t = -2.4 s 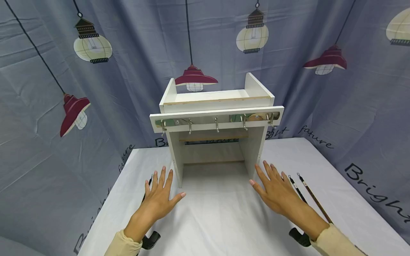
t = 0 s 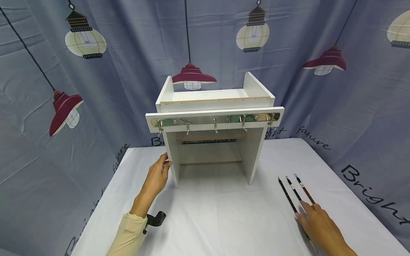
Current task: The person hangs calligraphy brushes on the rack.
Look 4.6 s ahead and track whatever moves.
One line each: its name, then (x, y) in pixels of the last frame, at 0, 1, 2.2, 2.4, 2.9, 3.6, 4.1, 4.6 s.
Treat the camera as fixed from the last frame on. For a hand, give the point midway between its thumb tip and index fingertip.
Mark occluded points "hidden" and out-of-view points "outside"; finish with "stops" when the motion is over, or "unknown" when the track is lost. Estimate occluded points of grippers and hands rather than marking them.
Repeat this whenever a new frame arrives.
plain black calligraphy brush: (295, 210) (295, 209) (305, 194) (309, 183) (307, 177) (296, 177) stops
right hand: (305, 210) (301, 212) (311, 198) (315, 190) (313, 185) (303, 186) (305, 189) (303, 187)

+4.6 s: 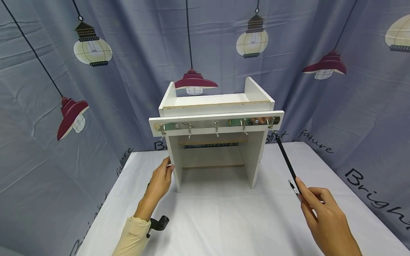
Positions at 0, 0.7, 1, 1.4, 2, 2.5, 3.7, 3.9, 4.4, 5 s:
plain black calligraphy brush: (295, 178) (296, 178) (297, 177) (291, 177) (282, 177) (275, 173) (265, 162) stops
right hand: (304, 190) (305, 191) (305, 188) (300, 189) (289, 188) (281, 183) (268, 168) (267, 168) (280, 178) (311, 212)

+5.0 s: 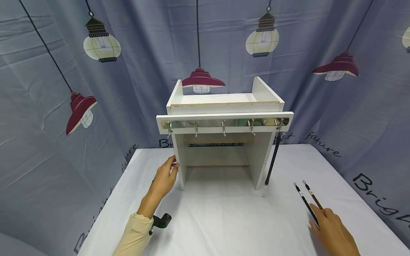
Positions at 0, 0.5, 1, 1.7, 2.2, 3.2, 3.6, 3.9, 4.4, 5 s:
black calligraphy brush with white label: (313, 214) (313, 214) (313, 214) (314, 215) (314, 215) (318, 189) (317, 190) (303, 185) (278, 183) (273, 181)
right hand: (316, 216) (321, 224) (320, 223) (321, 226) (321, 225) (319, 199) (314, 194) (303, 192) (284, 195) (280, 194)

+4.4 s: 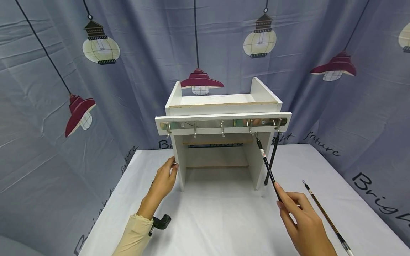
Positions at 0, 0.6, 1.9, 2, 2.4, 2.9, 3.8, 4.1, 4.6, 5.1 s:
black calligraphy brush with white label: (274, 181) (270, 180) (258, 173) (257, 172) (252, 168) (247, 164) stops
right hand: (283, 195) (279, 193) (265, 187) (264, 186) (258, 179) (251, 172) (279, 184) (319, 194) (325, 213) (326, 214)

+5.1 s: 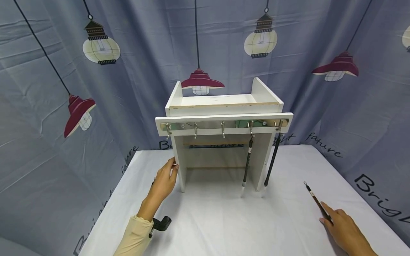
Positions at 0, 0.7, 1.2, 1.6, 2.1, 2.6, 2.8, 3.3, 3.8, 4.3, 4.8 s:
brown calligraphy brush: (326, 215) (324, 216) (324, 215) (323, 213) (319, 197) (307, 193) (299, 192) (267, 185) (246, 176) (241, 174) (239, 174)
right hand: (328, 216) (330, 216) (330, 217) (329, 213) (325, 201) (311, 195) (304, 195) (276, 186) (258, 185) (252, 183) (250, 183)

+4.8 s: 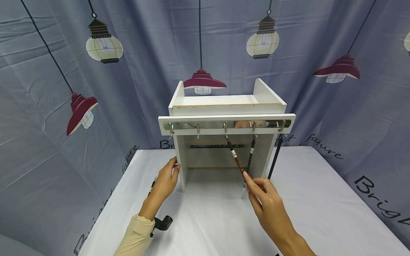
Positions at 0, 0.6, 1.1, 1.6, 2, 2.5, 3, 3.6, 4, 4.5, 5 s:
brown calligraphy brush: (243, 174) (239, 172) (234, 171) (230, 169) (227, 167) (224, 166) stops
right hand: (252, 183) (246, 181) (240, 181) (235, 177) (232, 175) (228, 175) (229, 176) (282, 166) (289, 157) (274, 160) (273, 161)

